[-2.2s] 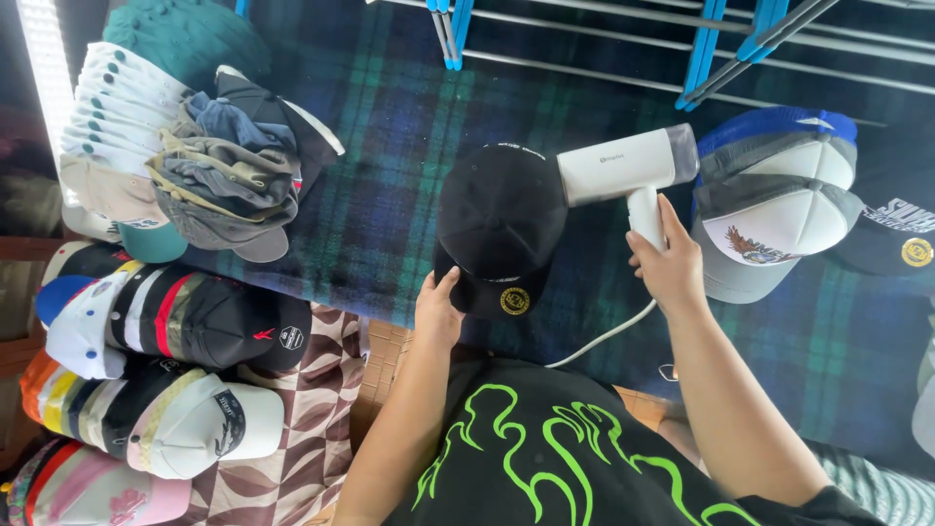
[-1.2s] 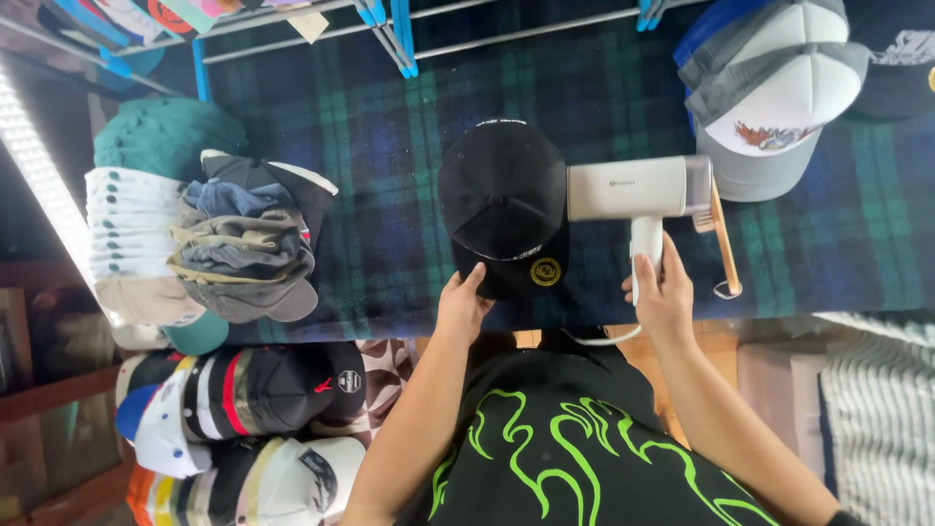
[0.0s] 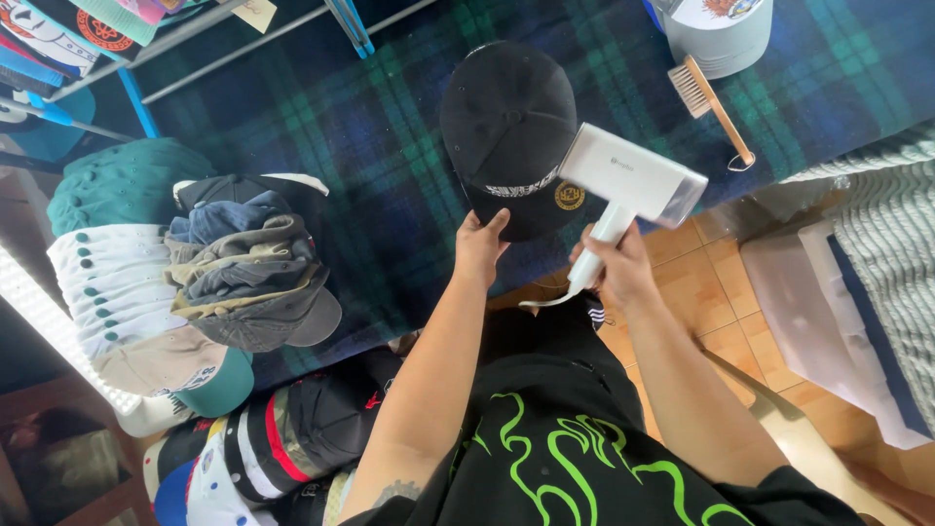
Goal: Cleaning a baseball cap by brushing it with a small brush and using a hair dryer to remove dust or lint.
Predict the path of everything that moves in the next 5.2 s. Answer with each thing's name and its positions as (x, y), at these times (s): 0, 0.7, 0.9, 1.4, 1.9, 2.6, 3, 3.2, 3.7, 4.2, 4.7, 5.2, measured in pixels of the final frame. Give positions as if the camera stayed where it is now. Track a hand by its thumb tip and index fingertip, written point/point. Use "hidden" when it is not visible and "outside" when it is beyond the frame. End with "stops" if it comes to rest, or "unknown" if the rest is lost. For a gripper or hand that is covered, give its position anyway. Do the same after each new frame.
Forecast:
white handheld hair dryer: (630, 180) (617, 193) (576, 235) (597, 212) (542, 246) (459, 242) (445, 236) (475, 245) (581, 231) (616, 223) (634, 147) (639, 122)
left hand: (504, 215)/(496, 212) (500, 215)/(494, 208) (500, 213)/(494, 205) (495, 221)/(494, 213) (477, 218)/(483, 214) (429, 215)/(462, 223) (425, 233)/(469, 232) (419, 234)/(470, 227) (431, 230)/(474, 220) (499, 222)/(513, 221) (512, 215)/(517, 209) (511, 214)/(517, 209)
right hand: (583, 242)/(603, 219) (569, 251)/(590, 231) (523, 285)/(535, 267) (541, 258)/(556, 237) (491, 282)/(501, 268) (476, 286)/(486, 255) (473, 281)/(474, 243) (503, 287)/(505, 250) (599, 242)/(589, 236) (598, 269)/(609, 279) (613, 201)/(618, 198) (619, 181)/(624, 173)

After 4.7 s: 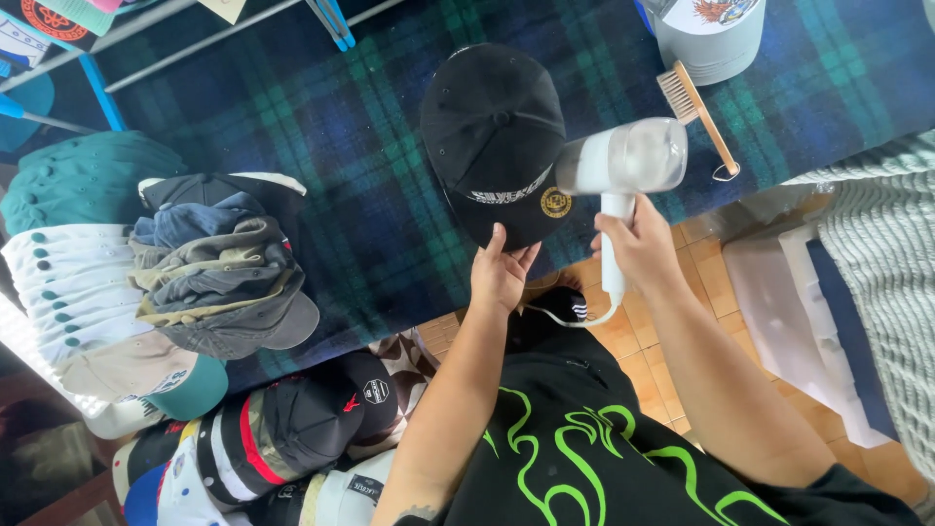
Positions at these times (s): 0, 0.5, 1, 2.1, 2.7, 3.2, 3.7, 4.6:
white handheld hair dryer: (622, 161) (628, 136) (607, 188) (535, 250) (419, 241) (518, 253) (591, 222) (603, 57)
left hand: (497, 222)/(503, 216) (496, 222)/(503, 217) (498, 224)/(505, 219) (442, 231)/(492, 214) (441, 232)/(479, 219) (435, 233)/(472, 229) (462, 223)/(485, 224) (464, 213)/(466, 210)
right hand: (600, 216)/(605, 212) (607, 195)/(612, 187) (598, 243)/(605, 239) (551, 293)/(567, 280) (455, 282)/(468, 249) (529, 291)/(547, 270) (587, 264)/(600, 267) (609, 98)/(599, 105)

